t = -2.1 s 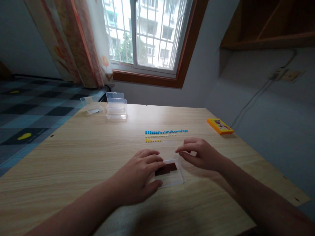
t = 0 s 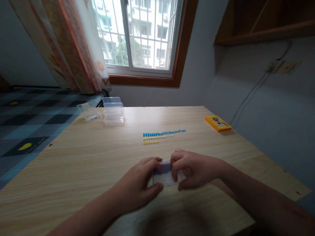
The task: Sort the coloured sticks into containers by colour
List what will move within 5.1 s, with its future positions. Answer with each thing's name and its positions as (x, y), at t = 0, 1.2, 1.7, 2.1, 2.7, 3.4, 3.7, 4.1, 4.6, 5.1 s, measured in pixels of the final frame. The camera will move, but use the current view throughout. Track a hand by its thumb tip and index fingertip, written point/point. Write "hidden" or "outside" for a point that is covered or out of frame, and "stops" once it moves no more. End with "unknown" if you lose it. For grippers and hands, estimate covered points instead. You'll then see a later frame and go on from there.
clear plastic case with brown sticks: (166, 173) (165, 173) (166, 172) (173, 172) (213, 143) (223, 123) (218, 120) (216, 123) stops
left hand: (158, 186)/(162, 177) (158, 184)/(164, 168) (159, 185)/(163, 167) (148, 151)/(149, 152) (150, 153)/(144, 158) stops
right hand: (180, 191)/(176, 183) (176, 189)/(175, 181) (176, 189)/(172, 170) (185, 186)/(179, 166) (220, 148)/(219, 137) (224, 121)/(226, 120) (219, 118)/(220, 116) (217, 122)/(218, 119) stops

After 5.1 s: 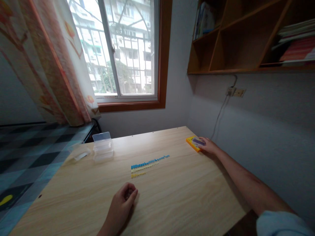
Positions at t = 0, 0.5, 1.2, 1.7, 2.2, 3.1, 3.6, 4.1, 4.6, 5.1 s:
left hand: (138, 190)/(135, 195) (137, 190)/(135, 196) (137, 191)/(134, 197) (137, 191)/(134, 198) (137, 192)/(134, 197) (137, 193)/(135, 197) (136, 195)/(133, 198) (132, 193)/(130, 193) (129, 188)/(130, 190) (129, 191)/(127, 192)
right hand: (198, 142)/(198, 139) (197, 140)/(198, 137) (192, 137)/(192, 136) (197, 136)/(197, 131) (200, 144)/(201, 142) (205, 146)/(208, 142) (207, 155)/(212, 146) (208, 157)/(213, 148) (208, 157)/(213, 148) (206, 157)/(210, 148)

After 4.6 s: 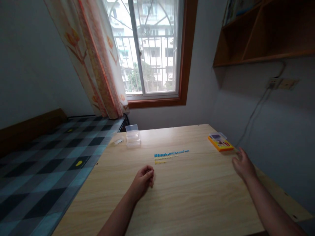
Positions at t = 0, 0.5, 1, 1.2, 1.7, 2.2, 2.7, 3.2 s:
clear hinged plastic case: (133, 140) (133, 140) (133, 140) (133, 140) (133, 140) (133, 140) (134, 141) (147, 156)
left hand: (153, 169)/(154, 172) (153, 171)/(151, 172) (154, 171)/(152, 174) (153, 169)/(152, 172) (137, 154)/(139, 149) (133, 146)/(132, 141) (136, 147)/(135, 143) (147, 162)/(151, 161)
right hand: (233, 156)/(240, 148) (231, 156)/(236, 148) (237, 152)/(245, 141) (226, 154)/(229, 145) (203, 169)/(196, 164) stops

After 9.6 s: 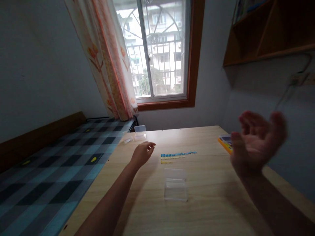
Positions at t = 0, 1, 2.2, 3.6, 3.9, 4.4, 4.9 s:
clear hinged plastic case: (176, 187) (176, 187) (176, 187) (179, 183) stops
small blue stick: (161, 155) (162, 156) (167, 177) (176, 187) (178, 190) (174, 188) (173, 188)
left hand: (156, 144)/(155, 144) (161, 155)/(161, 151) (165, 176)/(167, 176) (174, 200)/(175, 179) (175, 201)/(174, 180) (176, 204)/(174, 174) (177, 204)/(175, 174)
right hand: (226, 136)/(259, 118) (203, 155)/(197, 152) (202, 165)/(195, 167) (185, 194)/(179, 196) (183, 193)/(182, 196) (182, 192)/(181, 196) (180, 193)/(179, 193)

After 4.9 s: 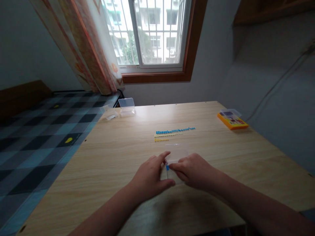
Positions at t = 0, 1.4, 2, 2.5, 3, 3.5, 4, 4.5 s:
small blue stick: (157, 133) (157, 133) (156, 131) (156, 130) (183, 129) (176, 170) (174, 170) (170, 167)
right hand: (176, 172)/(175, 172) (155, 130)/(157, 128) (156, 129)/(157, 127) (155, 128)/(156, 125) (186, 131)/(182, 129) (181, 171)/(183, 174) (178, 173)/(185, 177) (176, 170)/(176, 173)

